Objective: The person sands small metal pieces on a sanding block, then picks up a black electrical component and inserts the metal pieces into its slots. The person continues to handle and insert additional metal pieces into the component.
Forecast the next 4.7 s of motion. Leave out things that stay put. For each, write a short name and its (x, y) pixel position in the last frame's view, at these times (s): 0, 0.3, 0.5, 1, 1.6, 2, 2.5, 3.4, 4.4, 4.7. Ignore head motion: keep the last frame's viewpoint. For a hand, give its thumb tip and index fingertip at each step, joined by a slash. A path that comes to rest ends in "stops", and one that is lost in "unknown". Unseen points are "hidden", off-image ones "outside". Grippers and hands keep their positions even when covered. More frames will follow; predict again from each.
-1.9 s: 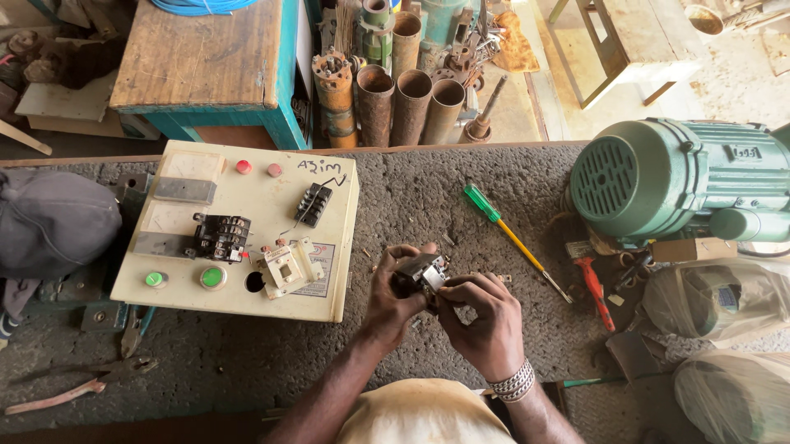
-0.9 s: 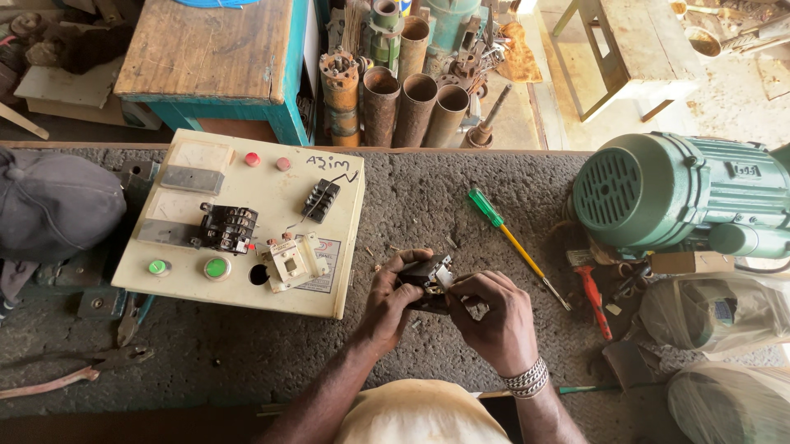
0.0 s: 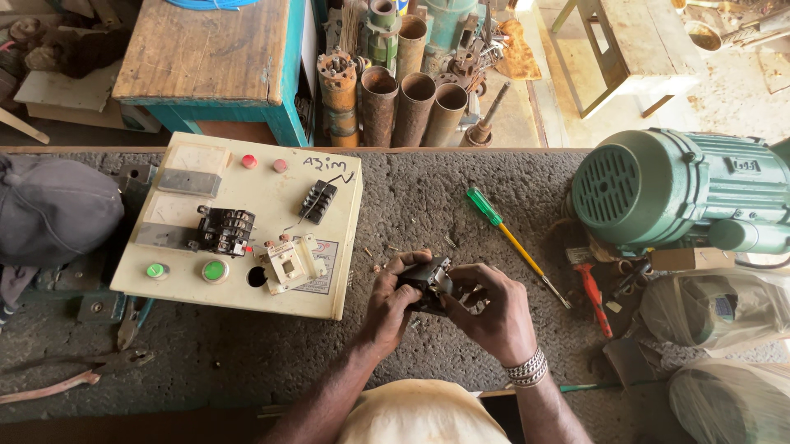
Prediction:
right hand: (447, 298)/(451, 274) (449, 299)/(451, 280) (448, 299)/(450, 281) (448, 297)/(449, 280) (447, 298)/(449, 282) stops

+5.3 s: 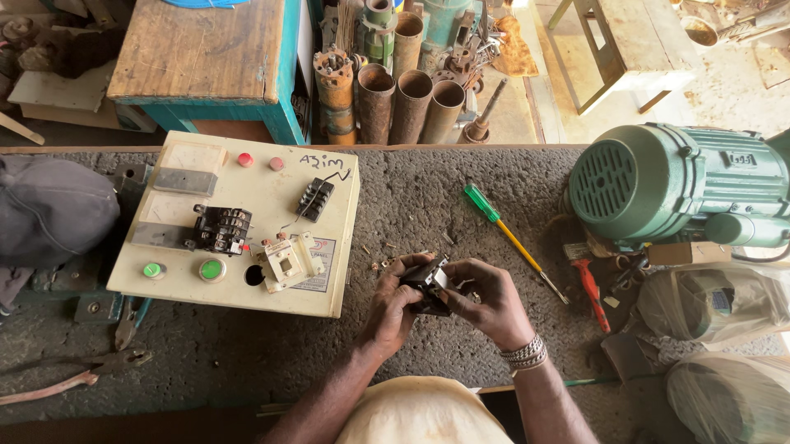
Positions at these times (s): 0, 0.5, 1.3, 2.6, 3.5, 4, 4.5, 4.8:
black electrical contactor housing: (427, 285) (429, 286) (427, 292) (425, 285) (420, 308) (431, 294) stops
left hand: (416, 299)/(426, 262) (417, 300)/(429, 265) (413, 298)/(431, 267) (413, 294)/(425, 260) (412, 266)/(438, 276) (401, 265)/(444, 264) (399, 260)/(445, 265) (399, 259)/(445, 264)
right hand: (440, 296)/(442, 274) (441, 301)/(447, 282) (442, 307)/(448, 285) (440, 298)/(441, 283) (454, 323)/(430, 300) (450, 303)/(438, 279) stops

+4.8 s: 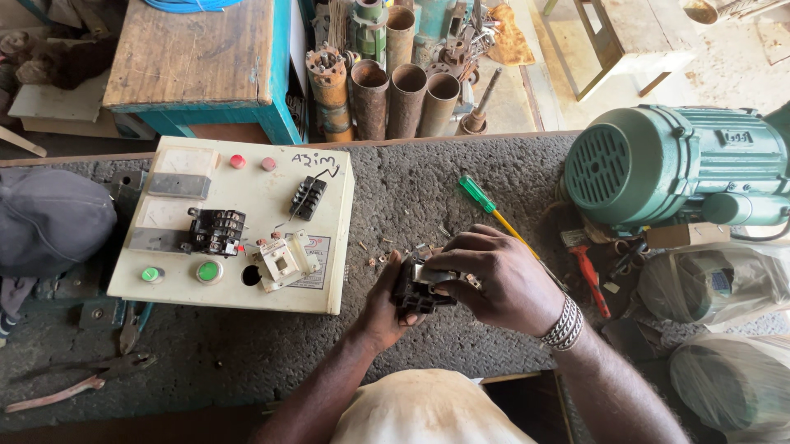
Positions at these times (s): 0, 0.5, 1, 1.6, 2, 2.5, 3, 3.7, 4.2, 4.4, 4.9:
black electrical contactor housing: (420, 286) (417, 285) (417, 283) (416, 282) (417, 283) (419, 285) (421, 287) (421, 289) (422, 286) (419, 285) (455, 257)
left hand: (392, 255)/(439, 258) (390, 256)/(428, 277) (390, 254)/(432, 265) (389, 255)/(436, 251) (388, 255)/(432, 250) (389, 258)/(431, 261) (391, 260)/(435, 259) (392, 259)/(427, 244) (379, 258)/(417, 234) (379, 261)/(412, 236) (397, 262)/(414, 248)
right hand: (443, 292)/(428, 271) (441, 291)/(426, 271) (441, 290)/(429, 270) (442, 291)/(430, 271) (441, 292)/(429, 273) (437, 288)/(426, 274) (436, 291)/(428, 279) (435, 295)/(434, 276) (427, 334)/(436, 268) (419, 343)/(428, 272) (482, 263)/(455, 246)

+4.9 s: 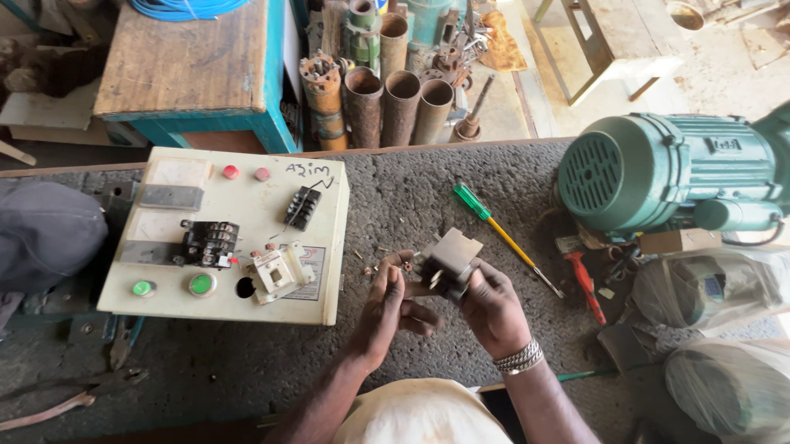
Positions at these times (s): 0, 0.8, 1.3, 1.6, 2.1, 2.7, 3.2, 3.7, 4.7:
black electrical contactor housing: (448, 264) (448, 284) (421, 290) (421, 291) (409, 291) stops
small metal contact piece: hidden hidden hidden hidden hidden (441, 236) (409, 277) stops
left hand: (390, 271)/(407, 255) (400, 287)/(419, 276) (414, 302)/(410, 265) (408, 287)/(407, 262) (392, 281)/(397, 264) (394, 287)/(401, 268) (399, 286)/(407, 270) stops
right hand: (475, 270)/(448, 253) (453, 320)/(458, 280) (421, 324)/(437, 297) (416, 323)/(441, 285) (484, 268)/(480, 259) (441, 240)/(441, 233) (417, 287)/(415, 273) stops

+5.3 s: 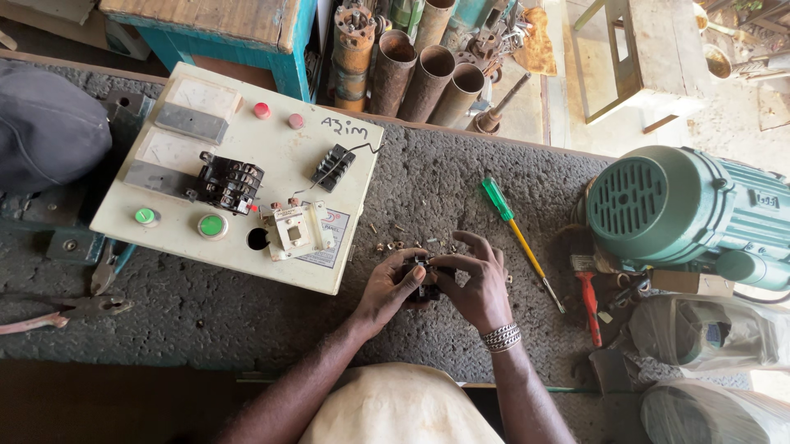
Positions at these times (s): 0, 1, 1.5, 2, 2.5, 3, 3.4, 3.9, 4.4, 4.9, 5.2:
black electrical contactor housing: (421, 280) (421, 280) (421, 280) (420, 279) (428, 279) (420, 277) (421, 276) (397, 319) (380, 333) (400, 311) (426, 287)
small metal contact piece: hidden hidden hidden hidden hidden hidden hidden hidden hidden (423, 244) (465, 286)
left hand: (420, 268)/(423, 253) (421, 269)/(423, 252) (421, 268)/(423, 252) (420, 269)/(422, 254) (414, 273)/(420, 255) (404, 270)/(414, 252) (405, 268)/(413, 250) (383, 307)/(391, 288) (366, 322)/(377, 299) (387, 302)/(393, 282) (414, 279)/(416, 260)
right hand: (436, 278)/(437, 260) (436, 279)/(435, 261) (434, 280)/(434, 261) (433, 283)/(436, 259) (486, 260)/(487, 247) (449, 237)/(448, 226) (511, 271)/(511, 264) (466, 267)/(464, 256) (351, 264)/(354, 245) (424, 246)/(424, 238) (467, 300)/(468, 289)

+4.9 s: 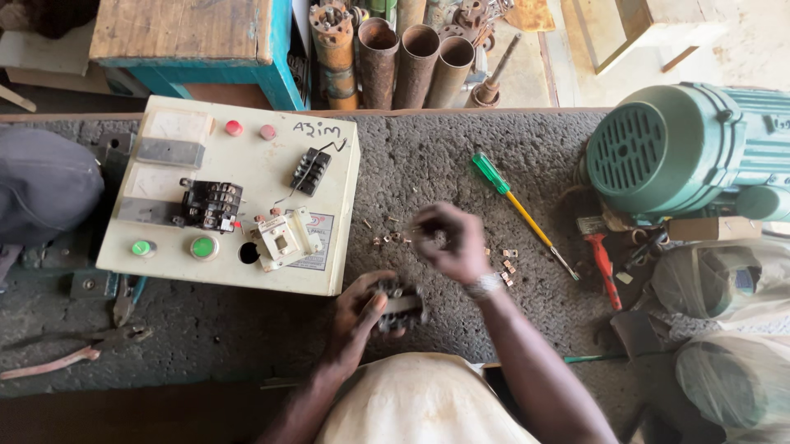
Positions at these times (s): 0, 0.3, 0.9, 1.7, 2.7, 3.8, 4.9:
black electrical contactor housing: (399, 305) (422, 277) (424, 271) (426, 270) (454, 247) (436, 284) (409, 288)
small metal contact piece: (413, 234) (456, 271) (427, 282) hidden hidden hidden hidden
left hand: (382, 297)/(390, 276) (406, 271)/(410, 252) (419, 267)/(418, 246) (415, 263)/(417, 245) (434, 284)/(417, 229) (409, 264)/(446, 267) (363, 265)/(421, 266)
right hand: (414, 237)/(413, 229) (461, 285)/(459, 273) (444, 293)/(437, 281) (440, 292)/(438, 267) (456, 284)/(509, 233) (472, 264)/(488, 216) (460, 270)/(472, 251)

